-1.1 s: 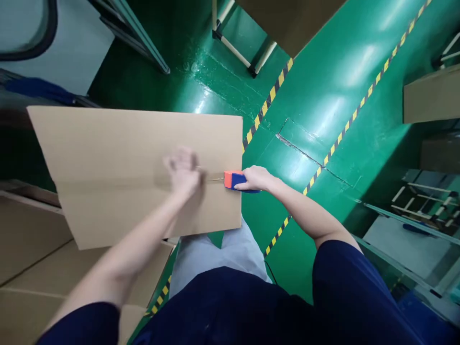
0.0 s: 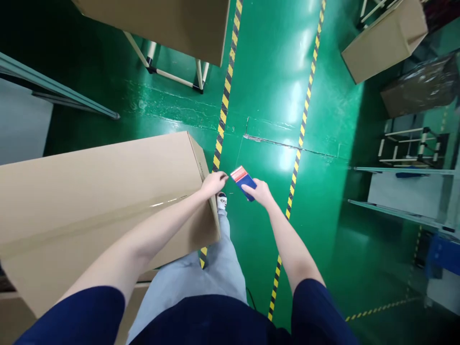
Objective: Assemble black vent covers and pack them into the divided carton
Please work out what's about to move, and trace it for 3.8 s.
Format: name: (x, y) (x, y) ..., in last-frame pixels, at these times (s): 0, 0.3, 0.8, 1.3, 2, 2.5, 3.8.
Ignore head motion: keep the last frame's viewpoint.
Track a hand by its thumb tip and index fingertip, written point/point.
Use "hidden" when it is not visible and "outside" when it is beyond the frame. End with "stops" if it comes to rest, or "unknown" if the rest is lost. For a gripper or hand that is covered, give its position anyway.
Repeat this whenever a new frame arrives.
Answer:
large cardboard box: (108, 220) (108, 220) (108, 220) (111, 220) (141, 209) stops
blue and orange tape dispenser: (244, 182) (219, 195) (207, 205) (207, 204) (226, 246) (213, 289) (79, 336)
left hand: (231, 180)/(229, 183) (211, 178)/(213, 181) (181, 109)/(182, 116) (185, 126)/(182, 131) (191, 182)/(185, 162) (202, 263)/(206, 254) (18, 191)/(6, 173)
right hand: (241, 186)/(245, 186) (215, 202)/(220, 200) (201, 211)/(206, 213) (202, 207)/(207, 211) (224, 255)/(228, 258) (207, 303)/(212, 292) outside

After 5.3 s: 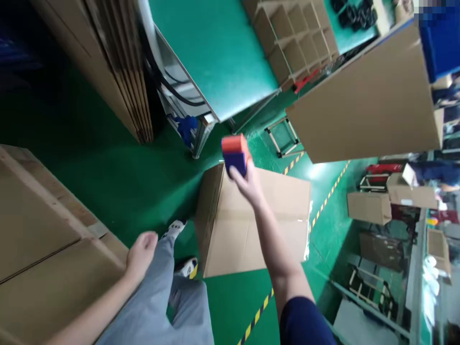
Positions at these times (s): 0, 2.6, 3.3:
large cardboard box: (252, 222) (261, 222) (300, 228)
blue and orange tape dispenser: (235, 155) (244, 90) hidden
left hand: (159, 233)/(159, 233) (217, 233)/(205, 223) (320, 193)/(310, 181)
right hand: (229, 169)/(234, 166) (236, 255)/(232, 255) (310, 257)/(303, 256)

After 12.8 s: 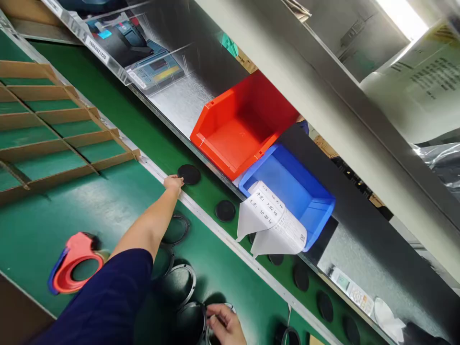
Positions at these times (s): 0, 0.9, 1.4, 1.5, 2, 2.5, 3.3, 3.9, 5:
black round vent cover: (189, 174) outside outside outside outside outside (243, 310) (241, 303) hidden
black round vent cover: (259, 233) (259, 233) (259, 233) (259, 233) (259, 233) (259, 233) (259, 233) (253, 230) outside
left hand: (184, 173)/(182, 174) outside/(225, 328) outside outside outside outside (245, 301)/(245, 280) (247, 292)/(248, 274) outside
right hand: (211, 320)/(205, 314) outside outside outside outside outside (250, 303)/(264, 284) (259, 232)/(262, 238) outside

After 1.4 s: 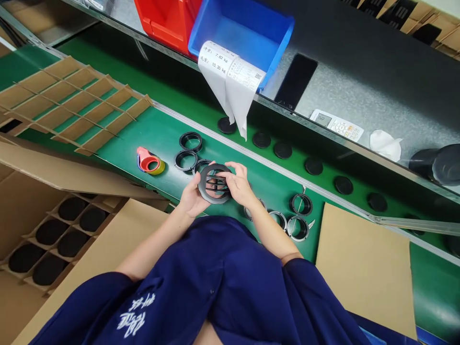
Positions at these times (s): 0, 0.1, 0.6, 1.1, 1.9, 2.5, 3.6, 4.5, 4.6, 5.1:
black round vent cover: (216, 183) (215, 182) (216, 176) (206, 194) (243, 173) (243, 173) hidden (242, 178) stops
black round vent cover: (262, 139) (262, 139) (262, 139) (262, 139) (262, 139) (253, 138) (221, 180) (215, 190) (215, 192) (216, 194)
left hand: (203, 171)/(216, 165) (200, 167)/(216, 164) (199, 160)/(219, 163) (201, 183)/(211, 187) (239, 164)/(240, 156) (244, 164)/(245, 156) (199, 162)/(225, 163) (193, 186)/(197, 189) (192, 187)/(195, 190) (188, 184)/(188, 183)
right hand: (226, 175)/(216, 176) (234, 170)/(217, 172) (228, 178)/(220, 167) (200, 214)/(205, 184) (249, 171)/(261, 162) (257, 134)/(258, 136) (246, 168)/(225, 168) (206, 199)/(216, 176) (206, 199)/(215, 178) (207, 179)/(211, 166)

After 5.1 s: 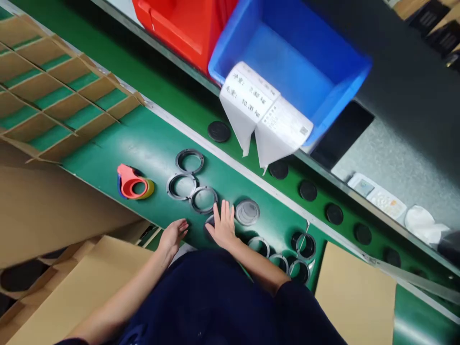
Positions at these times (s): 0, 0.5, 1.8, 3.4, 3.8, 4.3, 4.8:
black round vent cover: (219, 131) (214, 133) (204, 231) (223, 191) stops
black round vent cover: (278, 169) (278, 169) (278, 169) (263, 169) (209, 213) (204, 236) (207, 246)
left hand: (183, 221)/(183, 220) (183, 177)/(182, 178) (178, 229)/(215, 224) (203, 199)/(202, 197) (194, 213)/(212, 200) (184, 249)/(205, 226) (187, 265)/(210, 243)
right hand: (207, 217)/(213, 199) (211, 132)/(214, 143) (214, 272)/(209, 235) (263, 167)/(268, 174) (226, 234)/(226, 234) (222, 253)/(213, 239) (219, 273)/(210, 240)

